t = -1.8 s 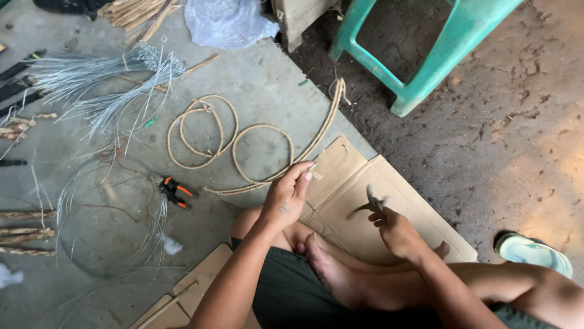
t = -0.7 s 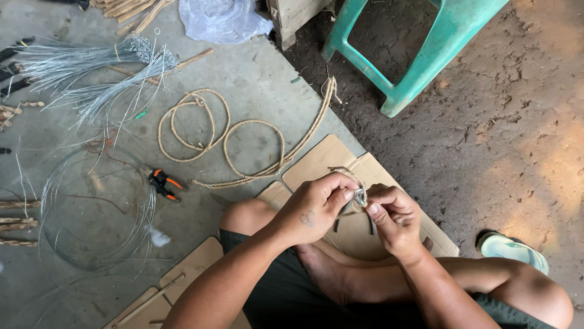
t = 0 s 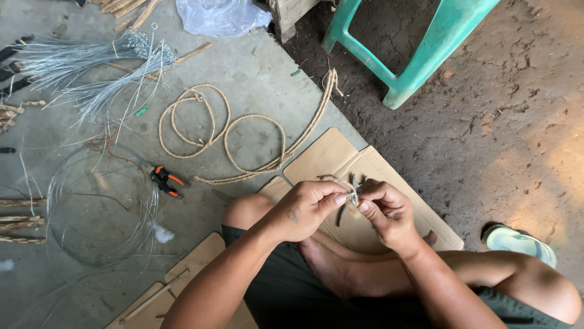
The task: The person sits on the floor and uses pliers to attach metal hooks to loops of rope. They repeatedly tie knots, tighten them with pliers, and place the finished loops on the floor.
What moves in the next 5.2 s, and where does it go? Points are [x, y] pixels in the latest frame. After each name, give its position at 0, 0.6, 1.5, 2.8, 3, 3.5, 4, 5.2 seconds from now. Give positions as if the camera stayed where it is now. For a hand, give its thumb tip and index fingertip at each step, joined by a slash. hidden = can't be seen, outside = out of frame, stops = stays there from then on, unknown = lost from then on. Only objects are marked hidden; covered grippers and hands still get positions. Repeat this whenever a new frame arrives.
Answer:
gray metal pliers: [350, 194] [350, 194] [350, 194] [350, 194] [350, 194] [350, 194] [350, 194] [359, 181]
short jute rope with metal hook: [345, 187] [328, 187] [339, 196] [335, 214] [337, 212] [330, 209] [341, 212] [353, 193]
left hand: [342, 194]/[349, 195] [340, 230]/[332, 216] [346, 220]/[341, 204] [340, 163]/[338, 161] [338, 167]/[337, 165] [324, 172]/[322, 169] [311, 158]/[316, 155] [311, 152]/[312, 151]
right hand: [359, 203]/[359, 202] [339, 224]/[343, 217] [348, 214]/[351, 208] [349, 172]/[348, 176] [345, 174]/[345, 179] [329, 178]/[334, 183] [355, 169]/[354, 176] [370, 206]/[373, 197]

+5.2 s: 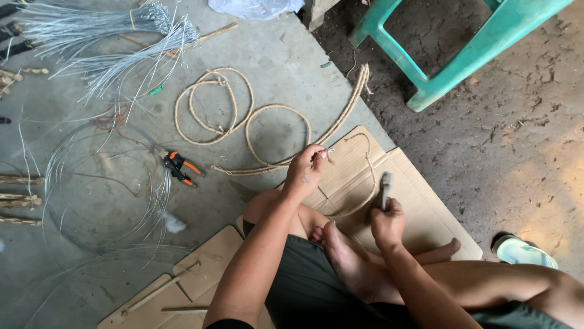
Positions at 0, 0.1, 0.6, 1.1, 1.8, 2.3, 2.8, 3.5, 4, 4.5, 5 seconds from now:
gray metal pliers: [386, 192] [396, 197] [386, 175] [338, 164] [355, 166] [343, 172] [340, 170] [351, 171] [369, 187] [367, 182] [366, 181]
short jute rope with metal hook: [365, 199] [366, 199] [359, 201] [375, 186] [346, 211] [338, 214] [335, 214] [338, 212] [337, 207] [325, 204] [308, 208]
left hand: [325, 153]/[324, 152] [324, 153]/[324, 152] [324, 153]/[325, 150] [327, 156]/[330, 150] [327, 151]/[330, 148] [326, 154]/[329, 151] [326, 153]/[328, 149] [324, 146]/[334, 164] [374, 177]/[376, 178] [348, 158]/[341, 171] [312, 131]/[307, 140]
right hand: [376, 211]/[379, 202] [381, 217]/[380, 203] [374, 209]/[375, 195] [336, 184]/[340, 171] [349, 190]/[351, 161] [346, 197]/[341, 168] [346, 191]/[342, 166] [356, 177]/[350, 189] [373, 201]/[364, 210] [375, 196]/[362, 202] [372, 194]/[359, 202]

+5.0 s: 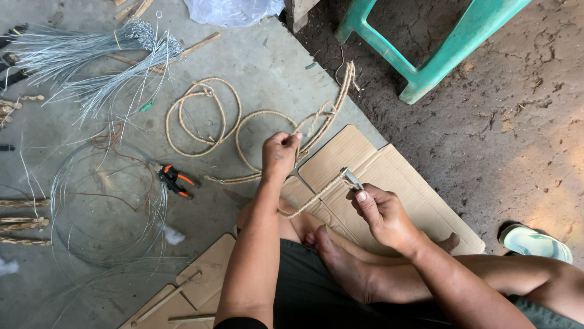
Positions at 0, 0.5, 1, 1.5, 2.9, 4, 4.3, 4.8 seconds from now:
gray metal pliers: [353, 181] [350, 180] [373, 189] [371, 197] [371, 197] [359, 192] [356, 189] [342, 219]
short jute rope with metal hook: [299, 210] [297, 202] [289, 202] [330, 216] [341, 248] [302, 162] [298, 153] [318, 174]
left hand: [300, 134]/[297, 143] [263, 122]/[260, 130] [254, 127]/[262, 130] [313, 162]/[310, 149] [350, 173]/[357, 163] [292, 155]/[319, 155] [306, 163]/[313, 158] [308, 169]/[325, 168]
right hand: [359, 193]/[349, 202] [359, 192]/[352, 202] [369, 197]/[384, 196] [399, 162]/[387, 157] [379, 183]/[377, 175] [355, 216]/[375, 193] [359, 213]/[369, 193] [352, 242]/[332, 214]

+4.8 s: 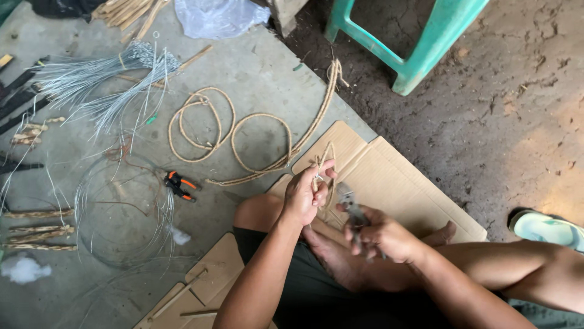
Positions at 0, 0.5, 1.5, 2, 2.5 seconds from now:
gray metal pliers: [353, 213] [342, 212] [349, 200] [348, 198] [357, 222]
short jute rope with metal hook: [326, 169] [338, 167] [356, 175] [341, 177] [321, 178]
left hand: [314, 166]/[333, 164] [326, 174]/[345, 174] [362, 196]/[348, 198] [360, 193]/[349, 194] [321, 191]/[333, 173]
right hand: [362, 236]/[342, 208] [356, 234]/[336, 224] [347, 221]/[346, 230] [342, 224]/[341, 222] [357, 232]/[340, 221]

